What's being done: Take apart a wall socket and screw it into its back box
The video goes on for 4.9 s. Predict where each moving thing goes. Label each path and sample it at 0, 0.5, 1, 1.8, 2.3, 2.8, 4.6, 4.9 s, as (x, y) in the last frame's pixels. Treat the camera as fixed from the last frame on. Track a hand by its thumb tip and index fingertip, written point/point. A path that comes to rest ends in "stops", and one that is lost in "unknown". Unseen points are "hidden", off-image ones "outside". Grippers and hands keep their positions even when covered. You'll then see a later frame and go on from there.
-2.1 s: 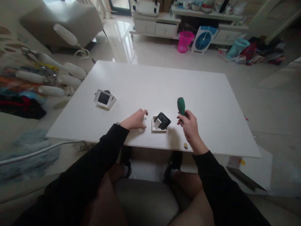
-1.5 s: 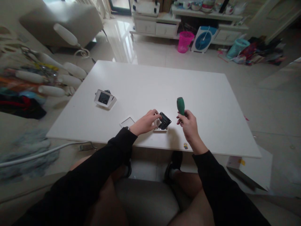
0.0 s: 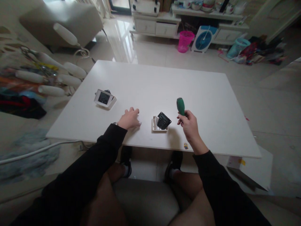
green-handled screwdriver: (181, 110) (180, 110) (180, 110) (174, 123) (169, 126) (163, 130) (167, 120) (164, 124)
black socket module: (163, 121) (163, 121) (163, 121) (163, 121) (163, 121) (162, 121) (89, 113) (90, 112)
white plastic back box: (159, 126) (159, 126) (159, 126) (159, 126) (157, 126) (158, 125) (92, 118) (93, 116)
white square socket frame: (149, 121) (163, 120) (165, 119) (167, 118) (169, 117) (162, 122) (89, 113) (90, 112)
left hand: (139, 124)/(139, 114) (168, 125)/(166, 116) (167, 128)/(166, 111) (154, 134)/(162, 114) (158, 133)/(160, 112) (158, 128)/(161, 112) (98, 125)/(77, 115) (103, 120)/(75, 108)
right hand: (178, 115)/(179, 115) (177, 115)/(178, 115) (177, 115)/(178, 115) (166, 124)/(170, 126) (168, 127)/(168, 127) (166, 129)/(164, 130) (167, 122)/(164, 120) (165, 125)/(160, 122)

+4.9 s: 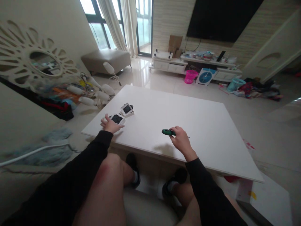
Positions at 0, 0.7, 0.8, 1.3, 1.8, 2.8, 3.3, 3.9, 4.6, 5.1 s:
green-handled screwdriver: (171, 133) (153, 127) (147, 123) (141, 125) (139, 128) stops
left hand: (123, 126)/(108, 114) (158, 124)/(156, 127) (150, 125)/(148, 126) (142, 129)/(139, 126) (167, 122)/(169, 120) (167, 132)/(169, 134) (166, 130)/(167, 134) stops
right hand: (171, 134)/(168, 132) (169, 135)/(165, 129) (168, 134)/(164, 131) (161, 145)/(157, 137) (157, 129)/(159, 121) (157, 126)/(154, 128) (156, 126)/(154, 126) (155, 125)/(155, 124) stops

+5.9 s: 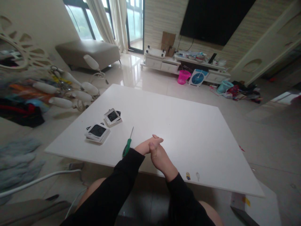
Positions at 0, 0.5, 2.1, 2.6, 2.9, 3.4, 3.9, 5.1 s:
black socket module: (113, 116) (113, 116) (129, 115) (152, 123) (153, 129) (152, 133) (155, 134) (159, 149)
white plastic back box: (114, 121) (114, 121) (130, 120) (151, 128) (153, 134) (153, 137) (154, 141) (158, 153)
white square socket frame: (112, 116) (112, 116) (129, 115) (151, 123) (152, 129) (151, 133) (156, 135) (157, 145)
left hand: (161, 141)/(161, 144) (162, 140)/(163, 144) (138, 129)/(133, 123) (154, 142)/(153, 136) (155, 147)/(154, 145) (155, 146)/(154, 142) (152, 134)/(153, 131) (154, 137)/(150, 134)
right hand: (150, 142)/(150, 135) (150, 141)/(151, 134) (154, 155)/(153, 150) (156, 154)/(155, 150) (155, 159)/(154, 153) stops

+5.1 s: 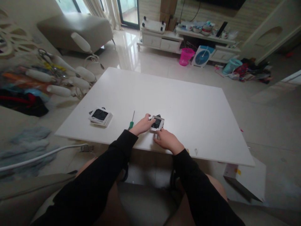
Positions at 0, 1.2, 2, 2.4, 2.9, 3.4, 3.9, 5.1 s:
black socket module: (157, 122) (157, 122) (157, 122) (157, 122) (159, 125) (161, 127) (154, 116) (168, 121)
white square socket frame: (157, 123) (159, 127) (160, 125) (165, 119) (172, 113) (172, 117) (180, 124) hidden
left hand: (155, 119)/(151, 116) (153, 126)/(154, 125) (158, 121)/(157, 123) (159, 115)/(158, 116) (158, 120)/(159, 115) (155, 126)/(156, 125) (151, 110)/(150, 112) (164, 115)/(164, 118)
right hand: (155, 139)/(156, 134) (158, 139)/(158, 137) (163, 130)/(164, 130) (174, 121)/(175, 114) (178, 115)/(174, 115) (178, 118)/(175, 116) (183, 124)/(180, 121) (172, 124)/(172, 118)

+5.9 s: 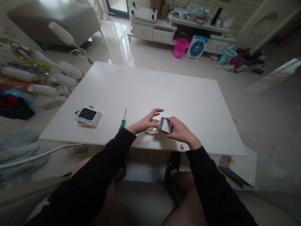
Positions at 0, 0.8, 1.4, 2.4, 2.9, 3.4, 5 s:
black socket module: (166, 126) (174, 126) (172, 124) hidden hidden (174, 126) (174, 126)
white plastic back box: (152, 129) (152, 127) (153, 127) (159, 118) (158, 123) (159, 121) (160, 116)
left hand: (161, 126)/(164, 112) (146, 136)/(152, 119) (149, 133)/(152, 122) (159, 119)/(154, 114) (155, 116)/(159, 118) (152, 114)/(161, 116) unknown
right hand: (168, 135)/(164, 121) (176, 133)/(177, 125) (170, 129)/(170, 118) (165, 117)/(167, 117) (165, 115)/(164, 118) (159, 122)/(165, 112) (157, 124)/(169, 105)

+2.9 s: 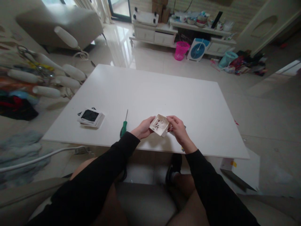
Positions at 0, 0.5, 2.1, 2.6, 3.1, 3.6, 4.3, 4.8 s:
white plastic back box: (160, 125) (160, 123) (161, 118) (158, 126) (154, 130) (152, 133) stops
small white plastic piece: hidden hidden hidden hidden hidden hidden (155, 137) (162, 131)
right hand: (166, 117)/(166, 120) (160, 124)/(167, 114) (159, 126)/(171, 106) (155, 133)/(161, 118) (156, 137)/(156, 123) (154, 142)/(155, 126) (157, 141)/(153, 135) (162, 137)/(159, 139)

